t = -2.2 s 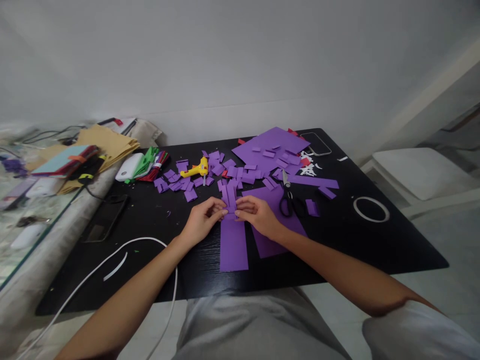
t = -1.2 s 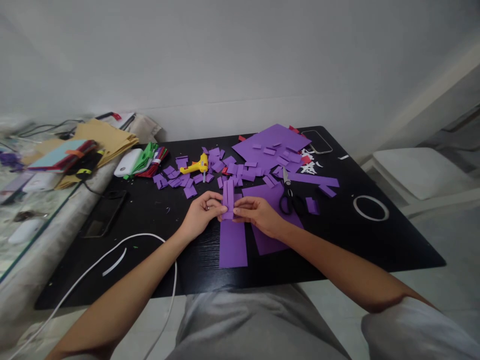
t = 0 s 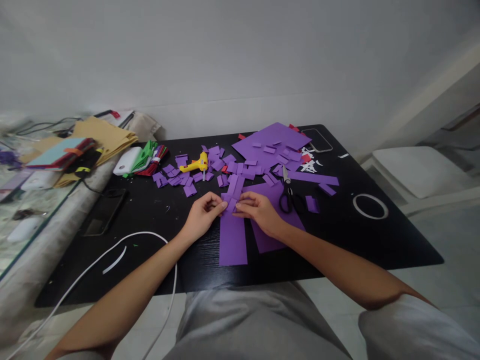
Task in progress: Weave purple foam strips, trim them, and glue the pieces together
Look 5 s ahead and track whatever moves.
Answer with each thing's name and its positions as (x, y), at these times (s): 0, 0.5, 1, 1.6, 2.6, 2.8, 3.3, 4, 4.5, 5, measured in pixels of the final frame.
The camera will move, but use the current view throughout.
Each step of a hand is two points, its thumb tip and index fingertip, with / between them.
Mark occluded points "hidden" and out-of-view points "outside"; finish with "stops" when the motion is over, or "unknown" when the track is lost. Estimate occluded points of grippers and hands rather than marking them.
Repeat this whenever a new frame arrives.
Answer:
left hand: (229, 203)/(222, 206) (231, 205)/(221, 204) (229, 205)/(225, 205) (231, 205)/(225, 206) (229, 212)/(228, 206) (230, 213)/(228, 206) (230, 212)/(229, 206) (231, 214)/(230, 208) (227, 206)/(219, 198) (229, 208)/(221, 200)
right hand: (234, 206)/(239, 201) (233, 211)/(236, 200) (236, 207)/(238, 199) (233, 207)/(237, 202) (231, 215)/(234, 205) (232, 215)/(233, 206) (232, 213)/(232, 206) (235, 206)/(241, 198) stops

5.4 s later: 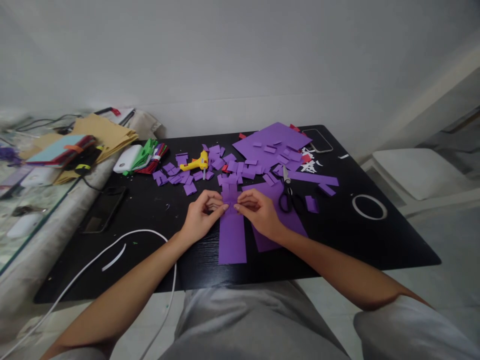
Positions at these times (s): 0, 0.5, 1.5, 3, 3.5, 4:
left hand: (229, 207)/(221, 201) (229, 208)/(226, 202) stops
right hand: (234, 206)/(239, 201) (234, 208)/(239, 204) (234, 210)/(231, 207) (231, 210)/(236, 203) stops

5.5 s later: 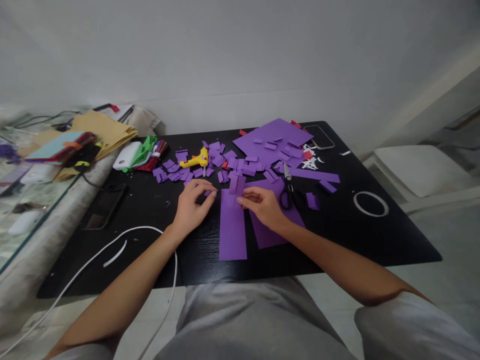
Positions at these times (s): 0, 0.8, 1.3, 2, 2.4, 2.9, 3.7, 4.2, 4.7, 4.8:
folded purple foam strip: (236, 190) (233, 199) (233, 197) (233, 198) (236, 194) (243, 197) (233, 205) (233, 205) (234, 200) (236, 199)
left hand: (214, 192)/(216, 192) (228, 201)/(224, 201) (228, 202)/(227, 200) (227, 202)/(229, 202) (232, 205)/(226, 196) (230, 206)/(231, 201) (228, 206)/(227, 202) (227, 205)/(228, 204) (226, 203)/(226, 203) (225, 200)/(223, 200)
right hand: (235, 200)/(240, 196) (233, 204)/(236, 200) (235, 203)/(233, 199) (237, 199)/(234, 199) (235, 201)/(242, 198) (234, 205)/(237, 189) (233, 207)/(234, 204) (233, 207)/(235, 206) (236, 201)/(238, 191) (240, 193)/(242, 183)

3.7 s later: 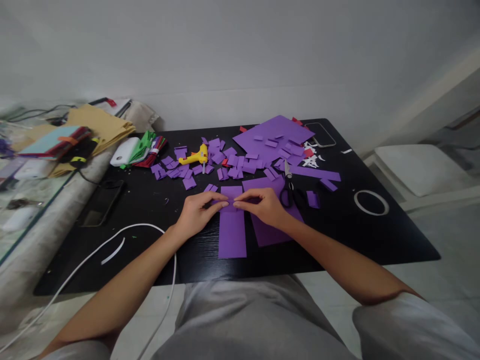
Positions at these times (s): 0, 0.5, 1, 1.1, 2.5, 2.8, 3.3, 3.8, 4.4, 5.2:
right hand: (233, 205)/(234, 202) (233, 204)/(234, 203) (236, 199)/(238, 189) (240, 191)/(243, 180) (232, 199)/(237, 202) (228, 207)/(232, 208) (230, 205)/(236, 208) (229, 204)/(235, 208) (230, 205)/(235, 206) (233, 201)/(234, 196)

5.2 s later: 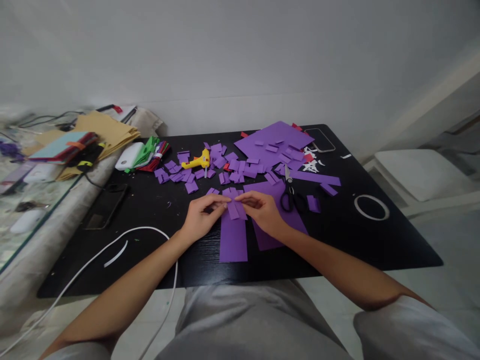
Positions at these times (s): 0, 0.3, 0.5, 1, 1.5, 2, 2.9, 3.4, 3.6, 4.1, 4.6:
left hand: (228, 205)/(230, 202) (230, 207)/(228, 203) (231, 205)/(224, 205) (230, 206)/(224, 189) (232, 205)/(228, 204) (231, 206)/(231, 203) (231, 207)/(230, 205) stops

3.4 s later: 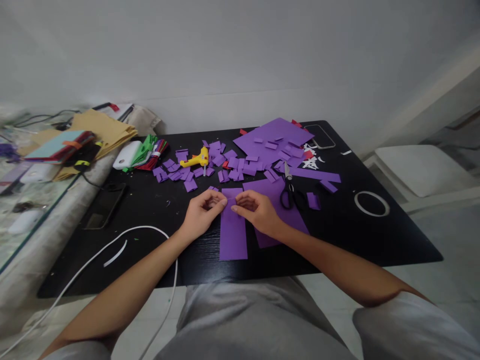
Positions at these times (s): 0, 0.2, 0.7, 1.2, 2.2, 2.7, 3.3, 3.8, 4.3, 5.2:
right hand: (230, 209)/(235, 202) (234, 203)/(234, 200) (235, 202)/(232, 202) (234, 205)/(232, 199) (235, 202)/(232, 200) (236, 201)/(233, 199) (235, 202)/(233, 201) (237, 200)/(234, 198) (236, 201)/(233, 200) (234, 204)/(236, 202)

